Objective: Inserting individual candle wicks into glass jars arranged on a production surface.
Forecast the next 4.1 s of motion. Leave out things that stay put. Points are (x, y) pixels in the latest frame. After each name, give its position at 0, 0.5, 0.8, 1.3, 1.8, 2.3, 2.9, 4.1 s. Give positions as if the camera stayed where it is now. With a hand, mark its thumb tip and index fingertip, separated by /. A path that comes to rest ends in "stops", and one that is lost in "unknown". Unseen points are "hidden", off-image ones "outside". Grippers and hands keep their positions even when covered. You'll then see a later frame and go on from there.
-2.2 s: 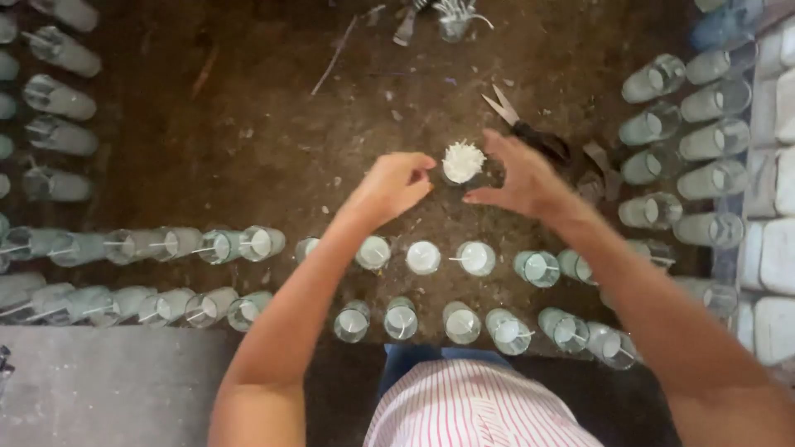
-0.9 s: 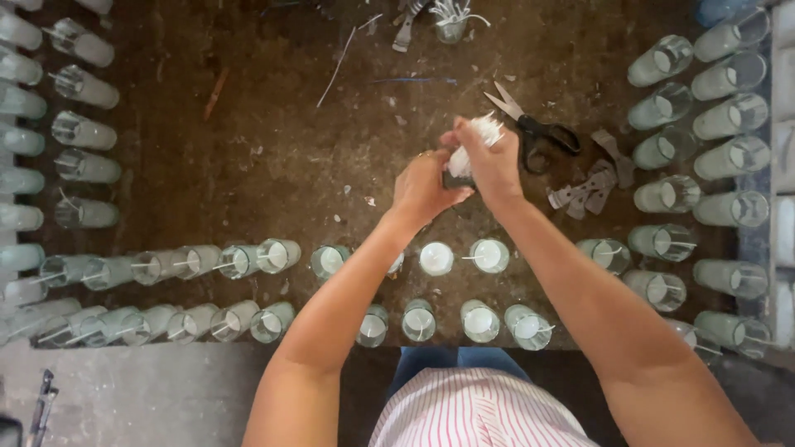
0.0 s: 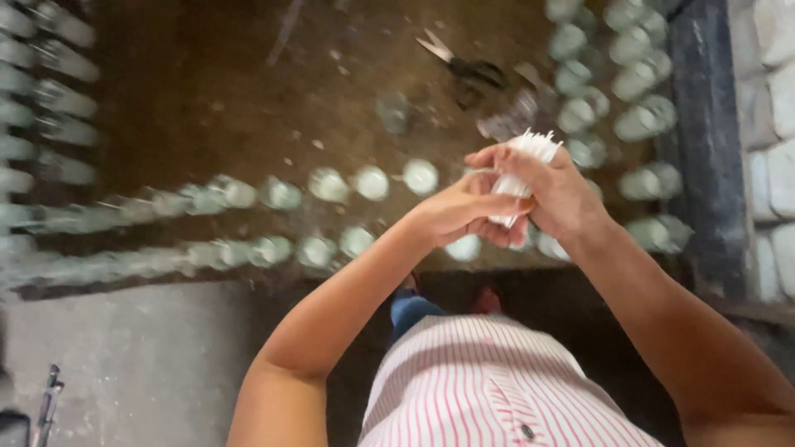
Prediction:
bundle of white wicks: (522, 174) (628, 278) (700, 284) (716, 209) (742, 193) (691, 159) (670, 159) (651, 167)
single white wick: hidden hidden hidden hidden outside outside (706, 104) outside
single white wick: hidden hidden hidden hidden hidden hidden (698, 123) (565, 118)
left hand: (529, 203)/(533, 204) (625, 314)/(624, 311) (712, 316)/(697, 322) (764, 225)/(751, 239) (782, 191)/(778, 199) (726, 151)/(725, 162) (700, 152)/(702, 151) (682, 153)/(688, 155)
right hand: (498, 155)/(486, 172) (633, 279)/(618, 289) (708, 287)/(683, 297) (731, 209)/(718, 198) (789, 170)/(789, 167) (728, 78)/(733, 76) (630, 122)/(634, 117) (555, 120)/(553, 111)

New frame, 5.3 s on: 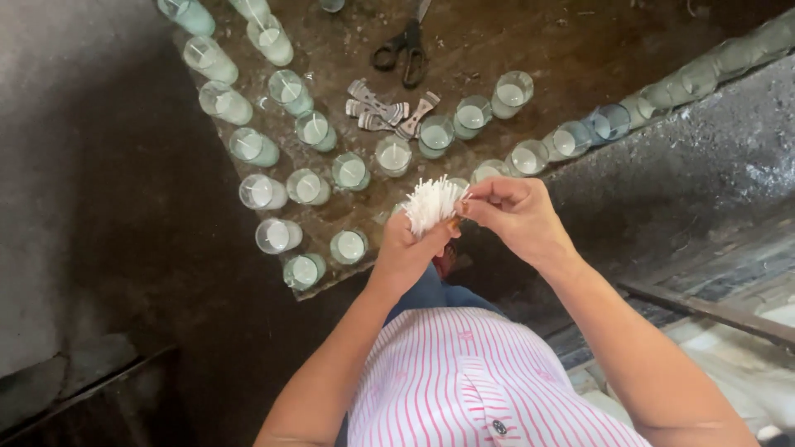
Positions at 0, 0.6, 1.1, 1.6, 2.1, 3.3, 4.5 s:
bundle of white wicks: (431, 206) (407, 195) (410, 194) (399, 178) (400, 165) (453, 171) (410, 139)
single white wick: (462, 199) (460, 187) (436, 196) stops
single white wick: hidden (444, 189) (447, 187) (452, 128) (438, 133) stops
single white wick: hidden hidden hidden hidden hidden (489, 180) (453, 190)
left hand: (452, 222)/(451, 235) (426, 217)/(429, 224) (429, 212)/(431, 221) (421, 195)/(422, 203) (423, 185)/(424, 192) (473, 193)/(469, 200) (435, 162)/(435, 165)
right hand: (462, 207)/(460, 199) (473, 191)/(472, 186) (465, 198)/(459, 179) (456, 127)/(456, 121) (442, 132)/(442, 116) (493, 180)/(494, 180) (483, 126)/(485, 120)

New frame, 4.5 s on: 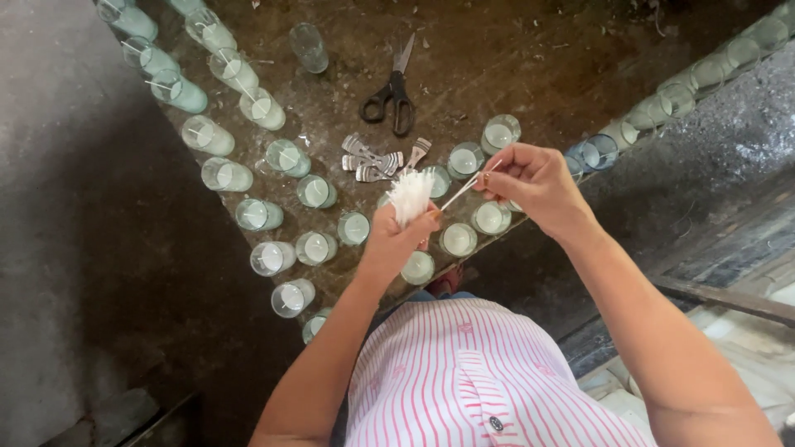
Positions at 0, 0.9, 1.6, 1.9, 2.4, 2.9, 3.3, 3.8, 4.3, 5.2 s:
bundle of white wicks: (411, 197) (415, 185) (477, 169) (488, 175) (503, 191) (501, 195) (495, 195) (512, 190) (533, 179) (550, 166)
single white wick: (472, 184) (467, 158) stops
single white wick: hidden (461, 178) (504, 126) stops
single white wick: hidden hidden hidden hidden (526, 177) (560, 173) (538, 194) (545, 195) hidden hidden
left hand: (438, 217)/(438, 219) (441, 201)/(442, 205) (505, 180)/(500, 179) (515, 186)/(515, 186) (529, 204)/(530, 213) (525, 210)/(522, 212) (517, 214)/(511, 210) (530, 211)/(529, 210) (545, 199)/(543, 201) (576, 193)/(576, 186)
right hand: (480, 181)/(482, 174) (487, 176)/(479, 144) (508, 122)/(505, 121) (510, 130)/(501, 113) (524, 185)/(522, 181) (589, 163)/(580, 156) (545, 191)/(544, 194) (549, 202)/(544, 179) (616, 155)/(615, 150) (595, 180)/(584, 171)

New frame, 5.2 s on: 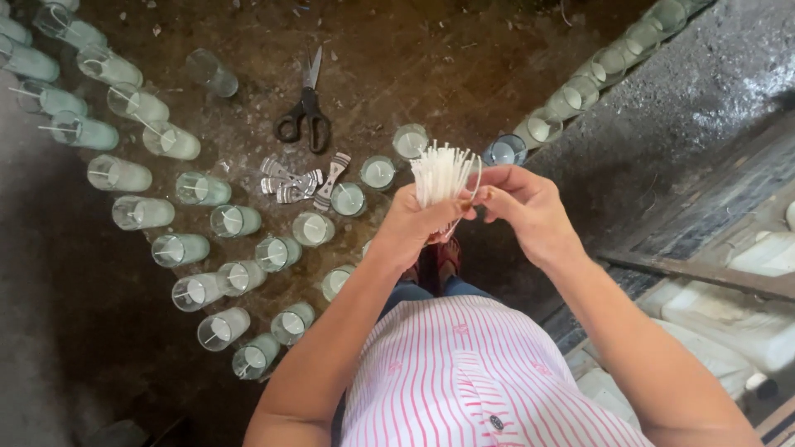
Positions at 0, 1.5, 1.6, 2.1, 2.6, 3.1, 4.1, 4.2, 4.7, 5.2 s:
bundle of white wicks: (440, 180) (431, 183) (442, 182) (493, 157) (484, 156) (489, 151) (521, 138) (521, 136) (536, 121) (550, 122)
single white wick: (476, 184) (496, 174) hidden hidden hidden hidden hidden hidden hidden hidden
single white wick: hidden hidden (472, 172) (545, 138) (517, 152) hidden hidden hidden hidden hidden
single white wick: hidden hidden hidden hidden hidden (517, 140) (536, 133) (543, 129) hidden hidden
single white wick: hidden hidden hidden hidden hidden hidden hidden hidden (606, 88) (572, 104)
left hand: (467, 205)/(468, 197) (455, 204)/(454, 202) (465, 204)/(462, 202) (517, 178)/(514, 178) (509, 171)/(504, 172) (514, 166)/(511, 166) (544, 155)/(541, 155) (543, 154)/(540, 155) (554, 140)/(551, 142) (572, 141)/(567, 143)
right hand: (475, 193)/(469, 184) (487, 180)/(481, 162) (486, 182)/(482, 163) (543, 142)/(548, 141) (519, 150)/(519, 150) (533, 150)/(525, 137) (546, 135)/(545, 130) (555, 132)/(551, 120) (624, 79)/(624, 74) (575, 106)/(576, 97)

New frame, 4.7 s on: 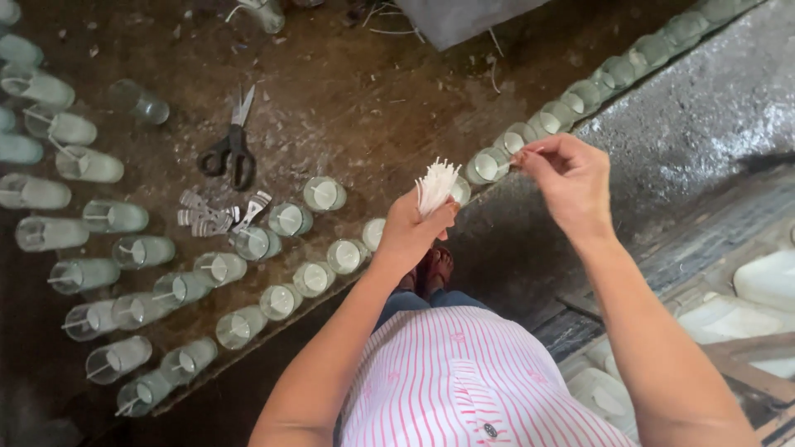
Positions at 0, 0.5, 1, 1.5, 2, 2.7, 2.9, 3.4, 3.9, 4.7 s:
bundle of white wicks: (436, 187) (446, 191) (492, 170) (526, 151) (480, 145) (506, 129) (523, 127) (528, 117) (538, 114) (533, 91)
single white wick: hidden hidden (514, 162) (560, 135) (544, 130) hidden hidden hidden hidden hidden
single white wick: hidden hidden hidden hidden hidden (534, 123) (558, 115) (561, 119) hidden hidden
single white wick: hidden hidden hidden hidden hidden hidden hidden hidden (564, 103) (612, 83)
left hand: (451, 208)/(450, 209) (464, 213)/(462, 214) (510, 195)/(507, 197) (555, 166)/(548, 171) (509, 155)/(503, 161) (532, 146)/(527, 151) (548, 144)/(541, 148) (552, 134)/(546, 140) (557, 134)/(552, 136) (560, 107)/(556, 111)
right hand: (521, 157)/(521, 154) (492, 169)/(493, 161) (509, 171)/(513, 167) (556, 146)/(560, 142) (548, 127)/(552, 121) (549, 130)/(544, 117) (566, 116)/(562, 110) (567, 117)/(567, 113) (572, 110)/(575, 103) (620, 87)/(618, 80)

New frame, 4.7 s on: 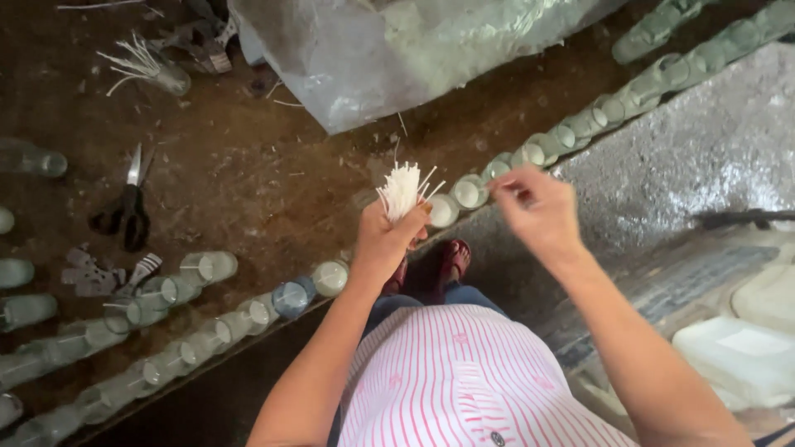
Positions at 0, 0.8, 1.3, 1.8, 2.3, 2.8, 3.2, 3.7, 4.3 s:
bundle of white wicks: (401, 192) (420, 185) (412, 179) (416, 186) (409, 190) (447, 185) (484, 177) (443, 171) (477, 136)
single white wick: hidden (454, 178) (468, 194) (484, 198) (472, 192) hidden hidden hidden hidden
single white wick: hidden hidden hidden hidden hidden (473, 174) (523, 169) (526, 162) (511, 154)
left hand: (426, 211)/(424, 213) (448, 200)/(447, 199) (448, 188)/(448, 197) (443, 202)/(443, 205) (434, 208)/(435, 212) (467, 207)/(467, 208) (513, 194)/(509, 195) (477, 182)/(471, 183) (506, 152)/(502, 153)
right hand: (492, 192)/(490, 185) (476, 192)/(468, 192) (494, 200)/(487, 196) (488, 198)/(495, 196) (477, 194)/(483, 192) (471, 197)/(473, 183) (519, 180)/(522, 179) (529, 166)/(532, 161) (523, 159)/(521, 157)

